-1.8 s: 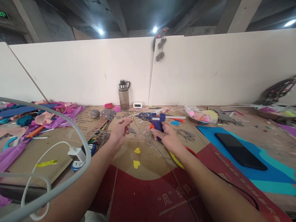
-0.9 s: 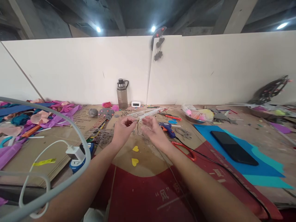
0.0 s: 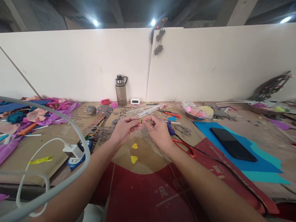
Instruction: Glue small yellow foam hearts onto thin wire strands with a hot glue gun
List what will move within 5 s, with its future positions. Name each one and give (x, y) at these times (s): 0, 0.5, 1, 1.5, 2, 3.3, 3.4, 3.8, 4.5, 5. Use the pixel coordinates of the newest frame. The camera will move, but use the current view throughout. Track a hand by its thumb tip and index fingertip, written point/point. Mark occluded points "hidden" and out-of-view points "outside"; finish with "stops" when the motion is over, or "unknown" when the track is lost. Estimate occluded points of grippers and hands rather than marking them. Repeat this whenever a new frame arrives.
thin wire strand with small yellow heart: (140, 121) (141, 123) (142, 125) (141, 125) (139, 124) (143, 124) (143, 124) (140, 124) (129, 116) (124, 116)
left hand: (140, 121)/(139, 120) (143, 122)/(140, 123) (144, 124)/(142, 125) (143, 125)/(141, 126) (139, 123)/(137, 123) (143, 122)/(143, 124) (143, 122)/(143, 124) (142, 122)/(140, 124) (129, 114)/(127, 116) (122, 112)/(120, 115)
right hand: (145, 121)/(144, 122) (145, 120)/(145, 123) (146, 120)/(146, 123) (144, 121)/(144, 124) (143, 125)/(143, 128) (145, 123)/(146, 124) (145, 123)/(146, 124) (143, 125)/(145, 123) (138, 135)/(136, 139) (144, 149)/(147, 151)

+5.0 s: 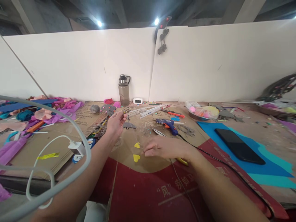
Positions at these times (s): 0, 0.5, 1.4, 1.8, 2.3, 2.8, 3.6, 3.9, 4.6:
blue hot glue gun: (169, 125) (167, 123) (155, 112) (154, 113) (153, 115) (151, 116) (150, 117) (151, 117) (166, 117)
thin wire strand with small yellow heart: (127, 115) (132, 115) (131, 114) (132, 114) (133, 114) (132, 113) (133, 114) (132, 114) (134, 115)
left hand: (125, 111)/(123, 113) (133, 113)/(131, 116) (131, 112)/(131, 115) (132, 112)/(132, 115) (133, 113)/(133, 115) (132, 113)/(132, 115) (133, 113)/(132, 116) (132, 113)/(131, 117) (134, 115)/(133, 116)
right hand: (147, 148)/(150, 150) (167, 127)/(169, 127) (154, 123)/(155, 112) (154, 123)/(154, 112) (154, 123)/(153, 117) (155, 124)/(153, 118) (155, 125)/(153, 118) (155, 126)/(154, 120) (165, 121)/(167, 123)

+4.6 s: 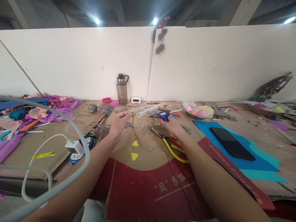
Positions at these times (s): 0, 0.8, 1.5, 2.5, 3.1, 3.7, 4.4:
blue hot glue gun: (163, 116) (168, 126) stops
thin wire strand with small yellow heart: (132, 114) (138, 116) (140, 118) (142, 119) (140, 120) (142, 123) (143, 125)
left hand: (132, 114)/(132, 115) (138, 116)/(136, 117) (141, 117)/(140, 117) (142, 119)/(142, 119) (142, 119)/(140, 120) (142, 122)/(143, 125) (142, 123)/(142, 125)
right hand: (162, 120)/(164, 122) (141, 119)/(142, 120) (144, 115)/(145, 121) (145, 116)/(144, 119) (145, 118)/(144, 120) (145, 120)/(145, 123) (146, 122)/(146, 125)

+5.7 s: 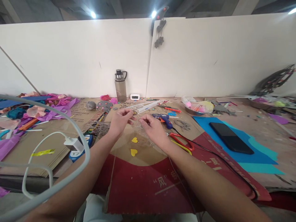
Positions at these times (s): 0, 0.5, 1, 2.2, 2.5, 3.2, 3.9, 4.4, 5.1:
blue hot glue gun: (166, 120) (164, 118) (163, 117) (147, 110) (147, 111) stops
thin wire strand with small yellow heart: (135, 113) (124, 107) (129, 108) stops
left hand: (135, 112)/(133, 114) (126, 105)/(123, 110) (129, 107)/(127, 111) (128, 107)/(126, 111) stops
right hand: (141, 120)/(141, 123) (148, 117)/(149, 125) (162, 119)/(164, 121) (149, 120)/(147, 112) stops

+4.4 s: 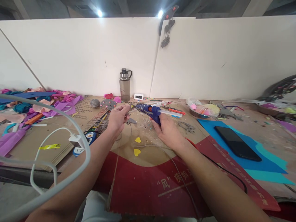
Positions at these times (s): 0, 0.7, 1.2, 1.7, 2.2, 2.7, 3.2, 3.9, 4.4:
blue hot glue gun: (153, 112) (152, 112) (152, 112) (157, 107) (167, 115) (171, 121) stops
thin wire strand with small yellow heart: (132, 107) (132, 107) (133, 107) (131, 107) (138, 109) (141, 112) (143, 113) (144, 114) (143, 115)
left hand: (132, 106)/(129, 109) (133, 106)/(129, 110) (134, 106)/(131, 111) (130, 105)/(127, 110) (136, 110)/(136, 111) (139, 112)/(139, 111) (143, 111)/(142, 110) (145, 112)/(143, 114) (143, 113)/(142, 113)
right hand: (153, 120)/(152, 113) (153, 120)/(152, 113) (153, 121)/(151, 114) (156, 117)/(154, 114) (166, 119)/(169, 120) (142, 117)/(147, 112) (147, 114)/(147, 116) (148, 113)/(147, 118) (147, 114)/(147, 119)

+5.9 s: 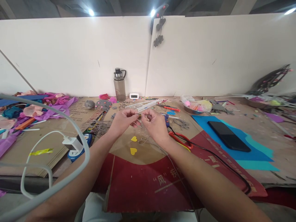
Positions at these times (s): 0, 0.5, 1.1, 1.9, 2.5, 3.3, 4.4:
blue hot glue gun: (166, 120) (166, 120) (166, 120) (166, 120) (166, 120) (166, 120) (161, 111)
thin wire strand with small yellow heart: (140, 116) (139, 118) (139, 117) (142, 120) (128, 113) (118, 109) (129, 109)
left hand: (141, 115)/(140, 117) (141, 117)/(140, 119) (139, 117)/(139, 117) (142, 120)/(141, 121) (131, 113)/(128, 114) (119, 107)/(117, 109) (130, 109)/(128, 111)
right hand: (143, 116)/(143, 118) (142, 117)/(141, 118) (142, 117)/(141, 118) (144, 118)/(143, 120) (143, 118)/(143, 122) (171, 109)/(171, 116) (163, 115)/(165, 117)

